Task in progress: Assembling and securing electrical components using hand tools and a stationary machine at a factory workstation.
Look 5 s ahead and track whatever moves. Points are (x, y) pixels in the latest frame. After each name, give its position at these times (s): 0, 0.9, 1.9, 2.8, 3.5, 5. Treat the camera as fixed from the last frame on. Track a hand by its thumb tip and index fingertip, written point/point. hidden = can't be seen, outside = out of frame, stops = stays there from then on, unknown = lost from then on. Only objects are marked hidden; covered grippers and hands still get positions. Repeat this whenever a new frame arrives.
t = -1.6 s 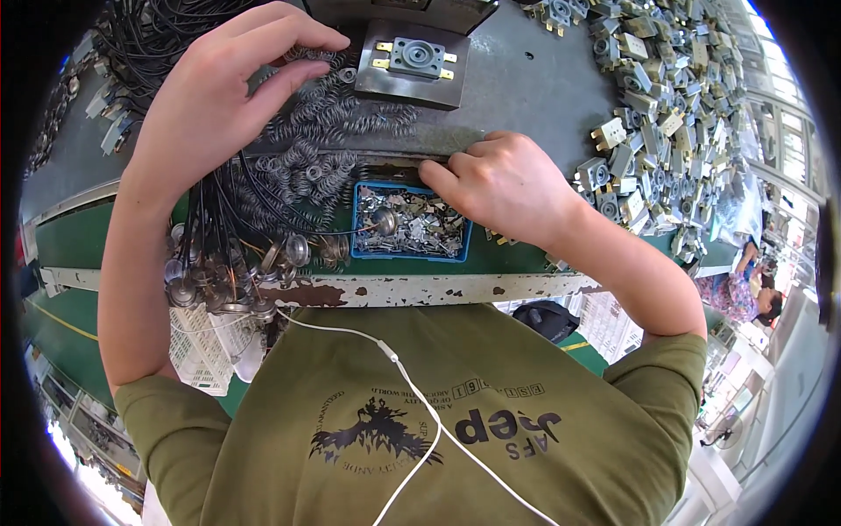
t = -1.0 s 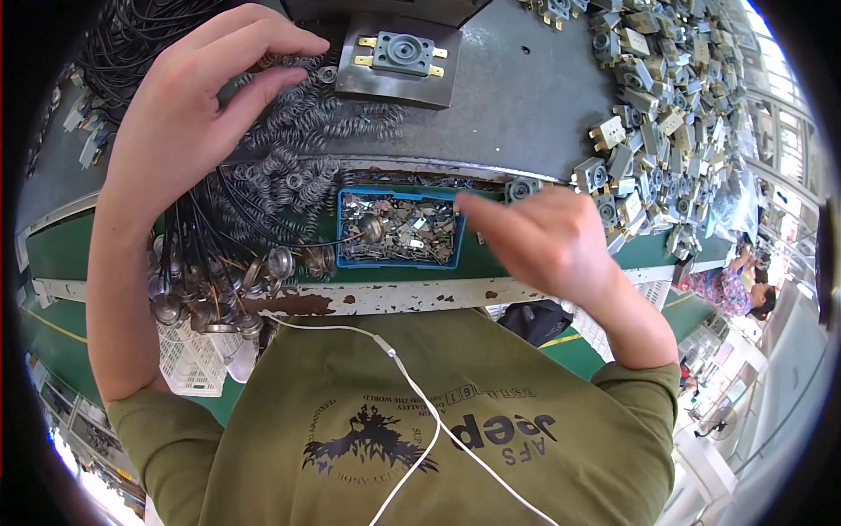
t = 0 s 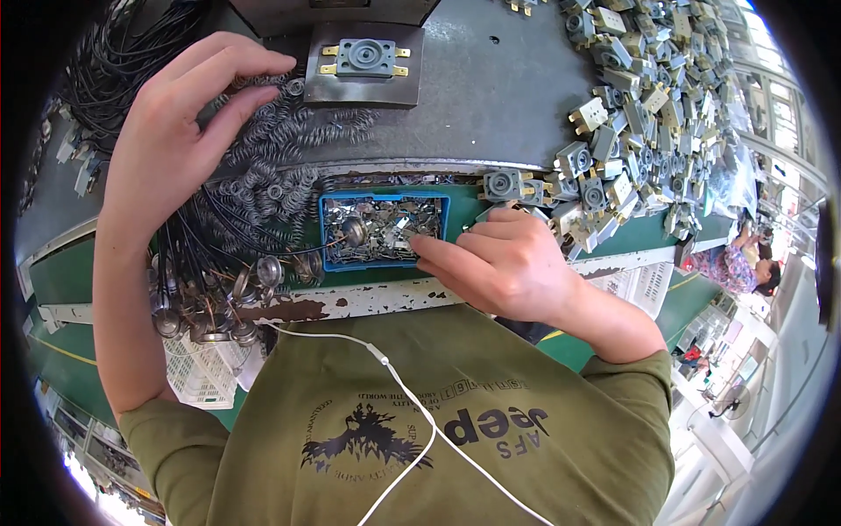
blue tray of small metal parts: (384, 231) (404, 205) (378, 217) stops
small bunch of coil springs: (260, 82) (275, 92) (267, 41) (245, 64) (284, 56) hidden
left hand: (258, 96)/(276, 67) (262, 108)/(288, 78) (275, 62)/(284, 31) (253, 78)/(265, 42) (263, 74)/(270, 44) (173, 70)/(176, 52)
right hand: (450, 257)/(434, 246) (441, 244)/(418, 200) (309, 85)/(302, 40) (303, 75)/(307, 38) (306, 65)/(299, 38) (281, 241)/(285, 225)

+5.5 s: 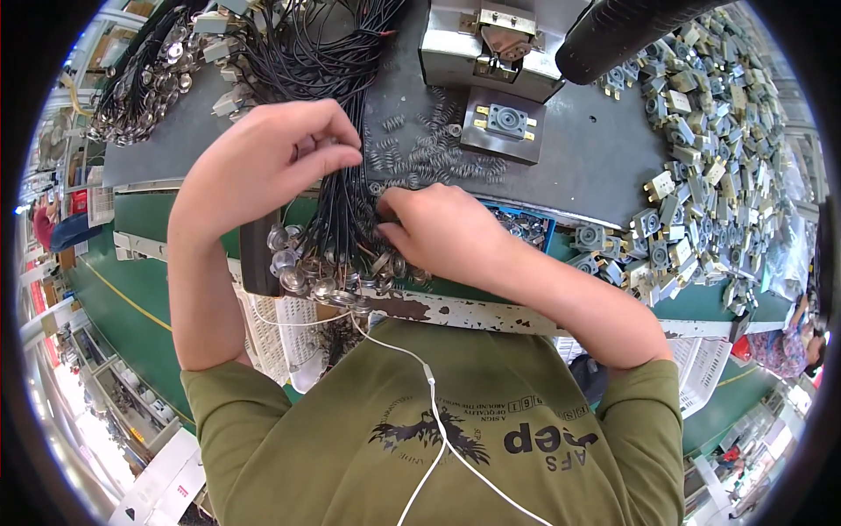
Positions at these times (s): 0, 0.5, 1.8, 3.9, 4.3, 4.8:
metal disc sensor with black capillary lead: hidden (474, 266) (474, 266) hidden hidden (559, 195)
left hand: (344, 155)/(339, 143) (357, 213)/(381, 201) (349, 238)/(366, 238) (395, 252)/(400, 235) (431, 129)/(438, 112) (502, 126)/(497, 109)
right hand: (385, 231)/(392, 220) (422, 217)/(430, 212) (443, 242)/(398, 186) (502, 198)/(499, 176) (541, 177)/(541, 160) (529, 191)/(535, 163)

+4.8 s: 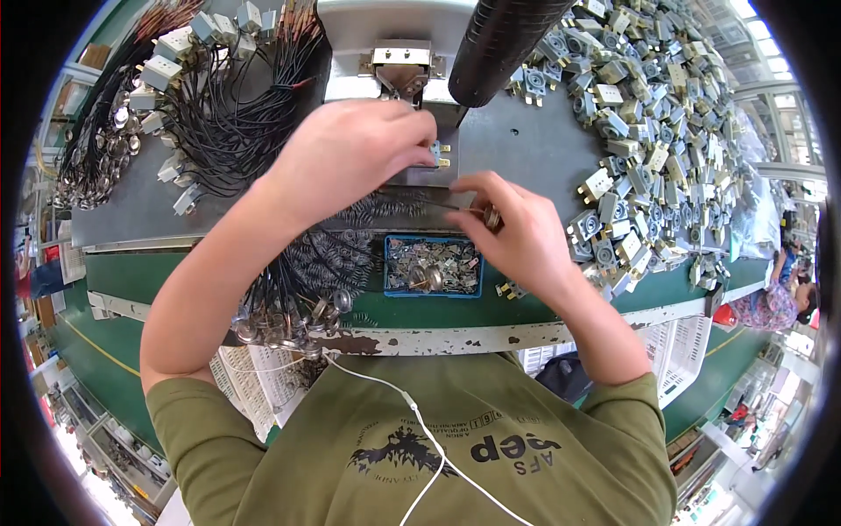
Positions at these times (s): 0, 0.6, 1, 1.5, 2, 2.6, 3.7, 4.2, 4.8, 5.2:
metal disc sensor with black capillary lead: (488, 216) (492, 225) (467, 194) (464, 177) (476, 153) (446, 166) (426, 152) (416, 152) (420, 154) (425, 153)
black electric screwdriver: (503, 37) (503, 37) (503, 37) (503, 37) (503, 37) (503, 37) (503, 37) (578, 62) outside outside
left hand: (417, 158)/(410, 142) (413, 176)/(411, 154) (382, 204)/(375, 190) (392, 205)/(380, 190) (389, 196)/(393, 181) (390, 195)/(368, 184) (407, 166)/(415, 142) (402, 162)/(406, 139) (404, 170)/(410, 144) (409, 168)/(409, 145)
right hand: (456, 216)/(458, 188) (473, 238)/(475, 194) (464, 205)/(451, 175) (473, 186)/(457, 151) (480, 178)/(465, 138) (450, 191)/(447, 141) unknown

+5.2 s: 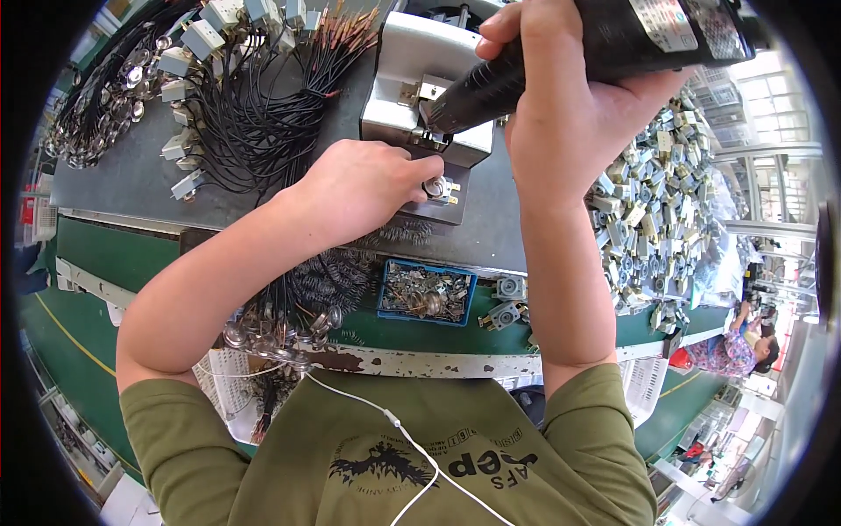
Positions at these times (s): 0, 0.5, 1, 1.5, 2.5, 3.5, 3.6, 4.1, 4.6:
black electric screwdriver: (598, 42) (458, 68) (604, 98) (600, 93) (519, 143) (627, 72) (627, 71) (606, 57) (573, 27)
left hand: (414, 196)/(417, 175) (411, 197)/(421, 173) (414, 192)/(418, 169) (411, 192)/(418, 168) (439, 264)/(461, 254) (450, 316)/(453, 310) (454, 316)/(462, 310) (458, 321)/(475, 311) (452, 320)/(467, 312)
right hand: outside outside (530, 57)/(553, 48) (513, 65)/(589, 39) (609, 118)/(663, 106) (615, 15)/(646, 23) (665, 60)/(684, 46) outside outside

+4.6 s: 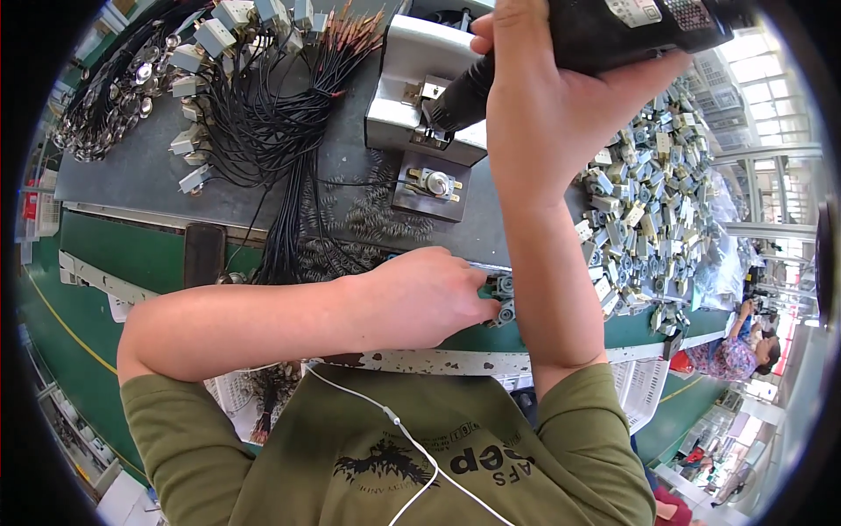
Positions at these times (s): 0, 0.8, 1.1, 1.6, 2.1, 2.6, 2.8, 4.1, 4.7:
black electric screwdriver: (578, 33) (616, 94) (525, 86) (470, 65) (436, 134) (525, 77) (655, 123) (510, 105) (510, 105)
left hand: (455, 317)/(470, 310) (415, 191)/(412, 185) (402, 192)/(402, 186) (403, 195)/(404, 189) (410, 191)/(407, 164) (413, 193)/(404, 171) (426, 209)/(438, 180) (346, 80)/(350, 70) (327, 62)/(328, 48)
right hand: outside (504, 41)/(565, 6) (466, 55)/(578, 17) (445, 18)/outside (404, 42)/outside (428, 81)/(514, 21) (615, 68)/(653, 36) (666, 137)/(707, 111) (562, 184)/(567, 163)

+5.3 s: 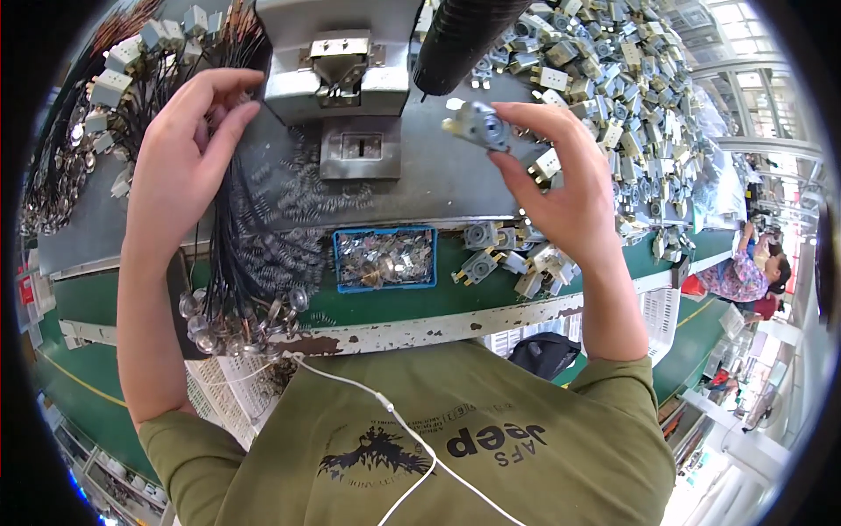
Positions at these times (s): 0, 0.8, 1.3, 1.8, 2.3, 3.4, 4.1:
gray thermostat housing with brass terminals: (480, 125) (364, 136) (371, 144) (371, 144) (371, 144) (361, 145) (358, 147)
metal disc sensor with black capillary lead: (384, 267) (384, 267) (427, 242) (462, 223) (462, 229) (438, 238) (458, 187)
left hand: (247, 110)/(253, 80) (229, 126)/(238, 99) (196, 109)/(193, 84) (362, 145)/(354, 130) (339, 152)/(351, 138) (315, 256)/(328, 246) (356, 212)/(360, 192)
right hand: (496, 152)/(495, 109) (390, 154)/(369, 133) (370, 263)/(363, 246) (428, 231)/(422, 224) (422, 235)/(414, 228) (382, 138)/(379, 125) (443, 204)/(429, 168)

